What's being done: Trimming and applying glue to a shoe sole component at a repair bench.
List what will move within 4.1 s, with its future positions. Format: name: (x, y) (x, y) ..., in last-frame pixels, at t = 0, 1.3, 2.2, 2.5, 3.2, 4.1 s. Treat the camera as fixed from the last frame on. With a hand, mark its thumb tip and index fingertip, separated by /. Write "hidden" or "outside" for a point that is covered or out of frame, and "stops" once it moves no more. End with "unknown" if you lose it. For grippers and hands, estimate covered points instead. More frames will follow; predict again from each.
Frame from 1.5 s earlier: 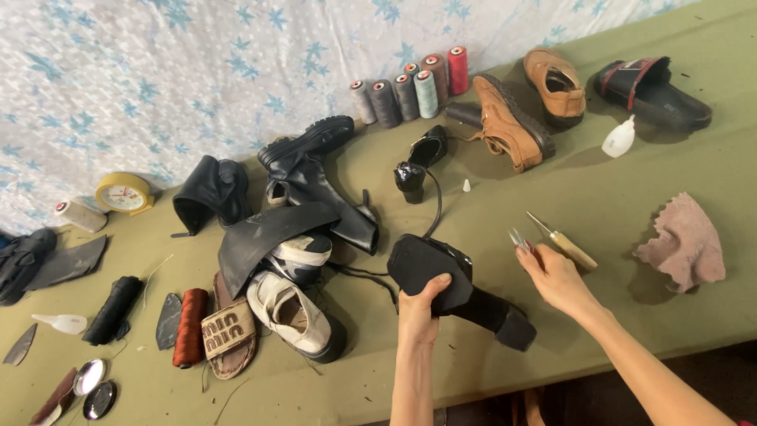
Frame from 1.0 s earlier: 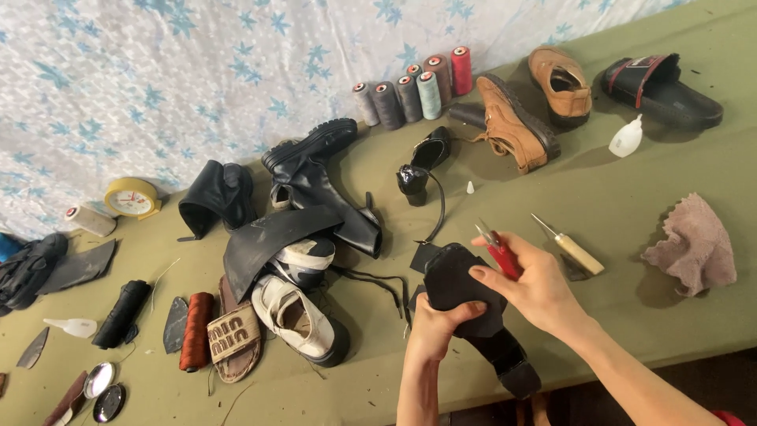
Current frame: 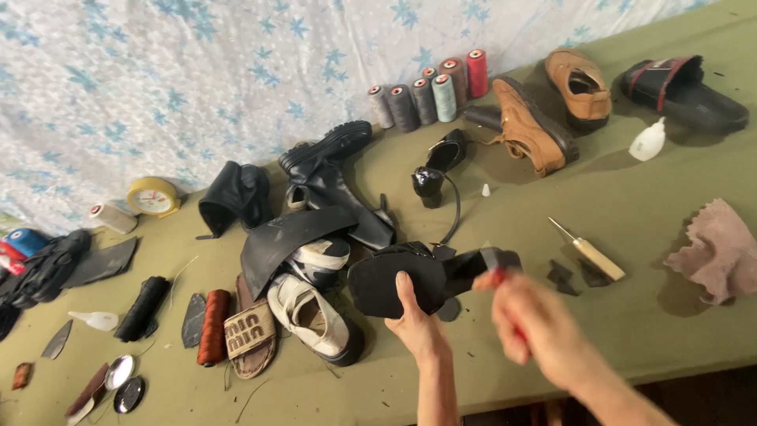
black block-heel sandal: (447, 271) (456, 270) (465, 272) (466, 272) (471, 274) (472, 276)
black rubber sole piece: (395, 284) (411, 279) (418, 281) (420, 281) (428, 281) (429, 284)
red thread snips: (504, 290) (461, 301) (467, 288) (469, 286) (481, 302) (478, 289)
left hand: (399, 279)/(390, 283) (411, 271)/(429, 274) (422, 272)/(438, 273) (424, 272)/(438, 274) (433, 275)/(439, 270) (435, 277)/(447, 278)
right hand: (504, 288)/(477, 296) (463, 305)/(473, 335) (471, 292)/(478, 328) (474, 290)/(481, 326) (481, 285)/(484, 323) (481, 290)/(493, 328)

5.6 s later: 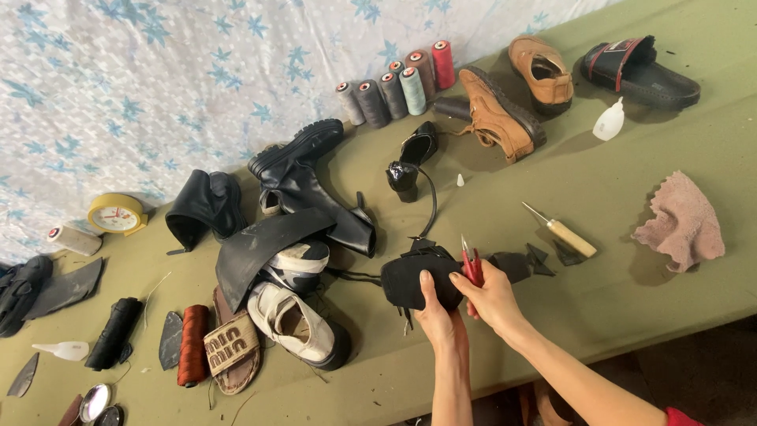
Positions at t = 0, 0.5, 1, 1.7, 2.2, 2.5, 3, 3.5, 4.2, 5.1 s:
black rubber sole piece: (422, 283) (425, 280) (431, 276) (427, 282) (424, 286) (423, 287) (421, 286) (432, 291) (454, 331) (440, 313)
red thread snips: (471, 266) (469, 265) (481, 268) (476, 272) (471, 272) (470, 271) (469, 271) (474, 269) (487, 285) (487, 306)
left hand: (425, 273)/(431, 266) (413, 278)/(425, 287) (392, 283)/(408, 270) (385, 295)/(387, 286) (384, 295)/(395, 281) (383, 296)/(394, 283) (381, 296)/(393, 285) (434, 292)/(399, 258) (469, 307)/(463, 310) (451, 287)/(434, 297)
right hand: (453, 275)/(463, 281) (455, 275)/(466, 282) (464, 273)/(474, 284) (460, 275)/(476, 289) (456, 280)/(467, 290) (457, 278)/(462, 288) (456, 278)/(461, 288) (460, 280)/(474, 291) (472, 298)/(486, 304) (487, 306)/(484, 335)

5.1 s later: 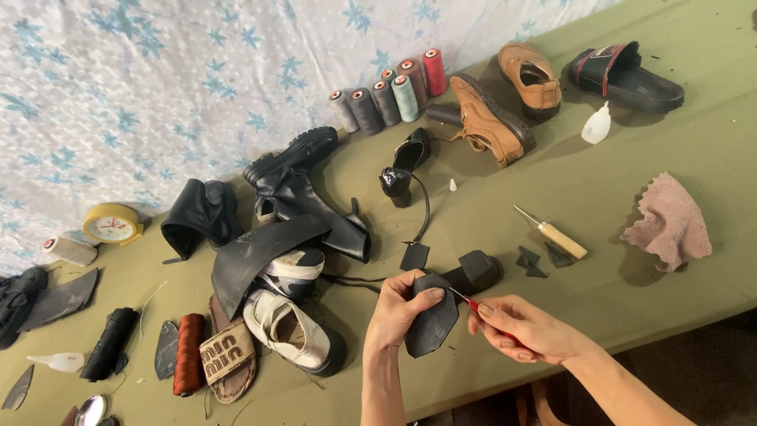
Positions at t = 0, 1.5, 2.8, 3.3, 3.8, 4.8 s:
black rubber sole piece: (432, 317) (441, 327) (442, 327) (446, 331) (445, 333) (452, 327)
red thread snips: (478, 309) (467, 305) (471, 304) (470, 304) (465, 308) (490, 321)
left hand: (442, 291)/(426, 301) (459, 303)/(433, 312) (462, 301)/(454, 309) (464, 305)/(451, 313) (460, 308)/(442, 317) (468, 300)/(459, 308)
right hand: (479, 308)/(476, 338) (467, 315)/(487, 335) (474, 300)/(492, 330) (475, 304)/(492, 332) (471, 308)/(490, 335) (484, 302)/(508, 350)

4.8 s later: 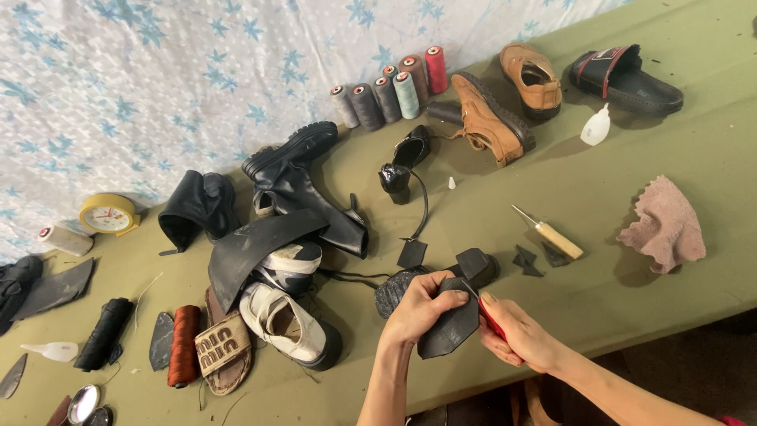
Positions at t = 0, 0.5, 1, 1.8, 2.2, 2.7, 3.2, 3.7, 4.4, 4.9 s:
black rubber sole piece: (450, 321) (450, 324) (451, 322) (446, 313) (446, 311) (446, 315) (445, 315) (448, 315) (450, 317) (424, 293)
red thread snips: (487, 315) (476, 299) (477, 297) (476, 299) (470, 288) (467, 291) (467, 289) (468, 287) (469, 286) (512, 252)
left hand: (466, 295)/(456, 302) (471, 301)/(464, 306) (463, 290)/(453, 304) (456, 279)/(451, 291) (457, 279)/(452, 291) (456, 286)/(453, 295) (456, 285)/(455, 295) (460, 285)/(447, 301) (463, 287)/(451, 301) (409, 263)/(417, 259)
right hand: (481, 296)/(504, 344) (479, 296)/(487, 332) (480, 295)/(501, 342) (470, 281)/(496, 333) (470, 281)/(497, 329) (470, 286)/(485, 319) (471, 286)/(480, 323) (470, 284)/(488, 329) (473, 283)/(493, 312) (521, 252)/(520, 279)

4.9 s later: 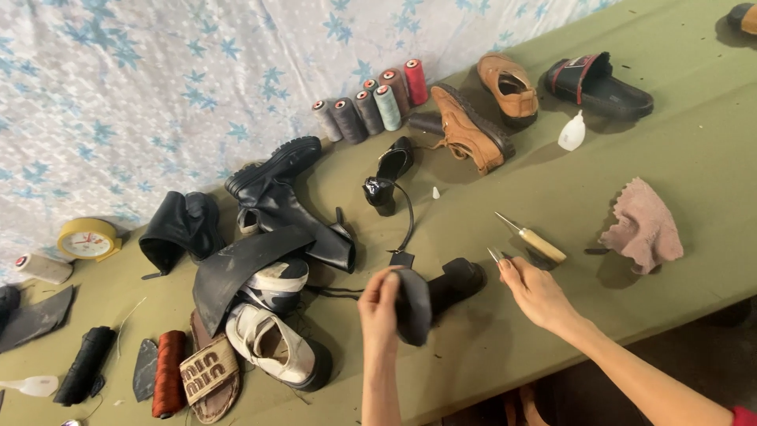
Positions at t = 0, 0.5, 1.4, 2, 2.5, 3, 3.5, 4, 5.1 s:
black rubber sole piece: (412, 306) (385, 302) (365, 344) (358, 350) (357, 352) (359, 353) (368, 356) stops
red thread snips: (498, 259) (482, 239) stops
bunch of black rubber scraps: (521, 265) (521, 265) (521, 265) (526, 267) (528, 270) (540, 270) (539, 267) (536, 281) (573, 277)
left hand: (394, 277)/(403, 272) (364, 306)/(361, 305) (357, 327)/(355, 314) (345, 324)/(347, 314) (348, 331)/(348, 316) (349, 322)/(354, 314) (360, 323)/(365, 318) (349, 340)/(363, 315) (355, 333)/(365, 318)
right hand: (505, 261)/(507, 287) (498, 244)/(505, 218) (515, 246)/(526, 224) (517, 264)/(515, 258) (523, 269)/(520, 253) (539, 268)/(541, 266) (546, 268)/(544, 262) (525, 278)/(539, 267) (567, 250)/(556, 273)

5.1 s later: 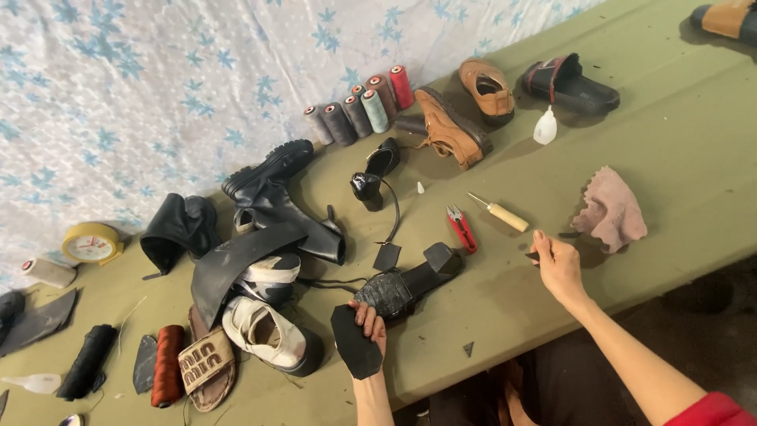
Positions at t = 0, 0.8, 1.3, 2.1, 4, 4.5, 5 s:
black rubber sole piece: (356, 342) (358, 349) (344, 347) stops
left hand: (342, 319)/(352, 305) (349, 316)/(356, 309) (339, 317)/(340, 309) (329, 317)/(336, 309) (333, 317)/(340, 308) stops
right hand: (538, 234)/(531, 257) (494, 265)/(506, 258) (455, 339)/(459, 345) (443, 358)/(459, 334) unknown

